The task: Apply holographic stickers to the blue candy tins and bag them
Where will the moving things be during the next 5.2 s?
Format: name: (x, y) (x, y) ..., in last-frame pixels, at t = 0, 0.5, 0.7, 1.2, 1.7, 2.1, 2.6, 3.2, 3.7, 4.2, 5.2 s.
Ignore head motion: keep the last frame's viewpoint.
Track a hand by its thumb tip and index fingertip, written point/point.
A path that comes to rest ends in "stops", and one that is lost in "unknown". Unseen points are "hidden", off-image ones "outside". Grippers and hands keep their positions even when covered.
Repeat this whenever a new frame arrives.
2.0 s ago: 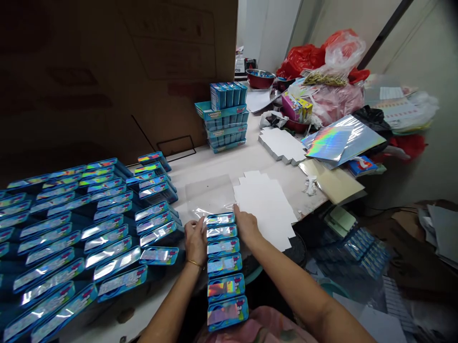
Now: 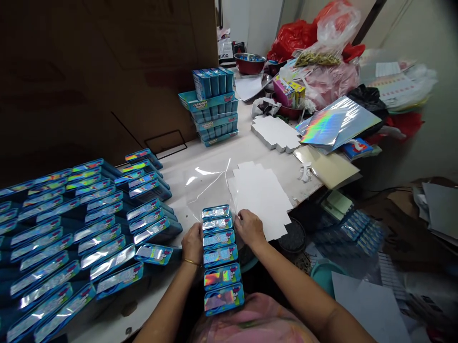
blue display tray of candy tins: (221, 257) (222, 260) (224, 275) (223, 273) (224, 277) (225, 274) (225, 274) (225, 270) (227, 276) (224, 269) (229, 135)
clear plastic bag: (211, 193) (217, 199) (219, 207) (219, 213) (221, 218) (221, 217) (217, 214) (223, 216) (225, 226) (224, 260) (220, 236)
right hand: (239, 217)/(240, 219) (240, 227)/(241, 235) (244, 240)/(244, 247) (242, 246)/(244, 252) (247, 255)/(248, 260) (237, 208)/(235, 204) (211, 178)/(218, 179) (245, 260)/(245, 245) (252, 272)/(253, 281) (255, 309)/(257, 316) (231, 302)/(224, 306)

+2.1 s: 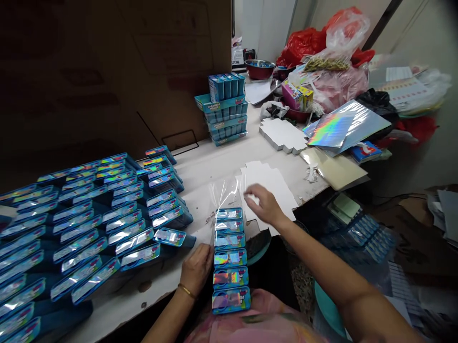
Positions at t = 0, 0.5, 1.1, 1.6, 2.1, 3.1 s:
blue display tray of candy tins: (230, 258) (230, 258) (231, 257) (233, 263) (230, 258) (238, 135)
clear plastic bag: (228, 210) (225, 206) (230, 209) (231, 218) (230, 250) (227, 226)
left hand: (212, 249)/(210, 256) (212, 250)/(212, 257) (213, 247)/(213, 252) (214, 269)/(213, 275) unknown
right hand: (245, 199)/(242, 196) (222, 172)/(227, 173) (250, 249)/(250, 236) (256, 260)/(257, 269) (258, 294)/(260, 302) (236, 282)/(230, 286)

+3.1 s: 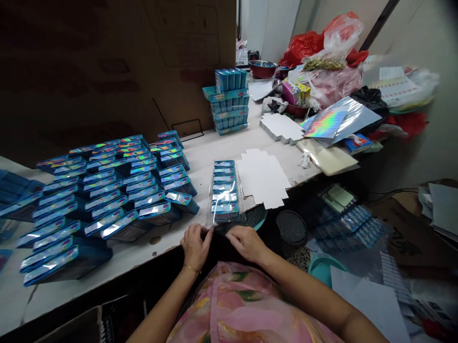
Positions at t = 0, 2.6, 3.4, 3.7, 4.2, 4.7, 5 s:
clear plastic bag: (225, 195) (235, 128) stops
blue display tray of candy tins: (228, 86) (225, 94) (219, 194) (214, 187) stops
pair of blue candy tins: (181, 197) (181, 197) (181, 197) (181, 197) (182, 193) (182, 197) (204, 200)
left hand: (212, 230)/(210, 235) (202, 91)/(207, 100) (211, 206)/(211, 199) (186, 234)/(187, 228) (171, 228)/(179, 214) (169, 227)/(172, 214) (188, 236)/(190, 225)
right hand: (231, 232)/(225, 237) (226, 108)/(225, 108) (239, 197)/(234, 195) (178, 220)/(170, 194) (175, 210)/(166, 188) (171, 206)/(166, 182) (197, 219)/(179, 183)

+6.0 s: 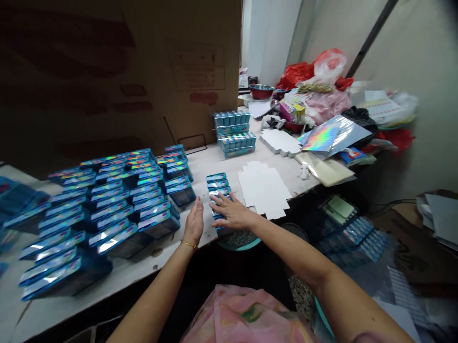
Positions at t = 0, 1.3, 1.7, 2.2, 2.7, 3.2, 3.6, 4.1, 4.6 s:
blue display tray of candy tins: (220, 195) (228, 193) (223, 193) (223, 193) (223, 193) (223, 193) (223, 193) (223, 207) (218, 228)
pair of blue candy tins: (222, 215) (227, 212) (227, 213) (227, 216) (227, 216) (227, 216) (227, 216) (226, 217) (218, 240)
clear plastic bag: hidden (332, 157) (248, 181) (224, 221) (210, 221) (222, 190) (203, 112) (211, 162) (215, 172)
left hand: (200, 203)/(201, 196) (238, 206)/(230, 190) (240, 192)/(250, 192) (207, 223)/(200, 213) (211, 221)/(212, 218) (201, 184)/(192, 173) (194, 148)/(191, 143) (204, 179)/(207, 181) unknown
right hand: (216, 218)/(213, 197) (337, 158)/(336, 160) (249, 202)/(244, 199) (225, 232)/(228, 235) (217, 219)/(225, 217) (250, 176)/(246, 171) (243, 143)/(247, 138) (227, 176)/(226, 179) (233, 186)/(228, 190)

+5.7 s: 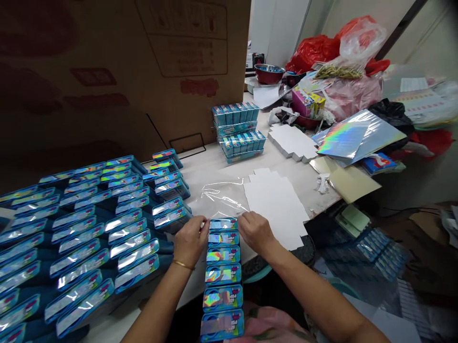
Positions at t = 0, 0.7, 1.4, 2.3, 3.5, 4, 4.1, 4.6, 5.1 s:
blue display tray of candy tins: (223, 275) (222, 273) (222, 286) (220, 252) (219, 233) (217, 249) (217, 246) (238, 181) (242, 124)
pair of blue candy tins: (223, 311) (223, 311) (217, 329) (220, 282) (217, 269) (198, 285) (199, 283) (225, 190) (233, 118)
clear plastic bag: (223, 198) (220, 209) (228, 218) (222, 242) (219, 235) (217, 250) (217, 246) (237, 181) (242, 124)
left hand: (209, 222)/(207, 225) (207, 241)/(207, 243) (210, 258)/(211, 259) (202, 286)/(204, 289) (195, 281)/(196, 286) (184, 294)/(186, 288) (182, 291)/(183, 284) (201, 173)/(198, 176) (220, 113)/(218, 115)
right hand: (241, 220)/(241, 226) (242, 233)/(242, 236) (248, 253)/(250, 257) (250, 273)/(249, 284) (224, 193)/(226, 187) (246, 206)/(250, 209) (243, 205)/(247, 207) (268, 148)/(271, 151) (270, 106)/(268, 109)

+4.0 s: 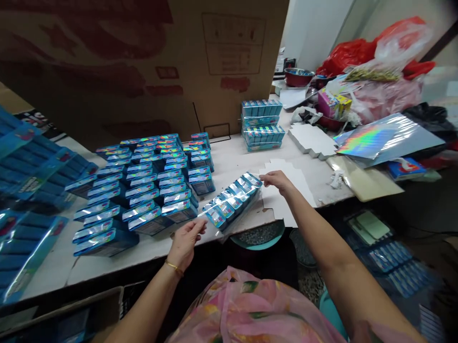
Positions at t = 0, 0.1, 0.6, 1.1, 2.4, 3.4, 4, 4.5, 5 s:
blue display tray of candy tins: (232, 202) (232, 200) (255, 153) (265, 115) (268, 119) stops
pair of blue candy tins: (218, 213) (218, 211) (238, 153) (252, 116) hidden hidden hidden hidden hidden
clear plastic bag: (232, 202) (232, 200) (255, 153) (265, 115) (268, 119) stops
white die-cut cardboard blank: (290, 191) (290, 191) (290, 191) (290, 191) (290, 190) (244, 202) (242, 203) (237, 198) (242, 196)
left hand: (207, 219)/(207, 222) (206, 216)/(206, 218) (230, 139)/(227, 142) (248, 103)/(246, 105) (236, 246)/(236, 243) (226, 224)/(228, 222) (239, 224)/(234, 226) (245, 217)/(243, 221) (248, 215)/(245, 218)
right hand: (259, 177)/(262, 180) (256, 175)/(260, 178) (284, 131)/(287, 135) (293, 101)/(291, 105) (298, 211)/(303, 213) (246, 243)/(239, 236) (261, 223)/(258, 222) (249, 217)/(248, 219) (249, 230)/(246, 215)

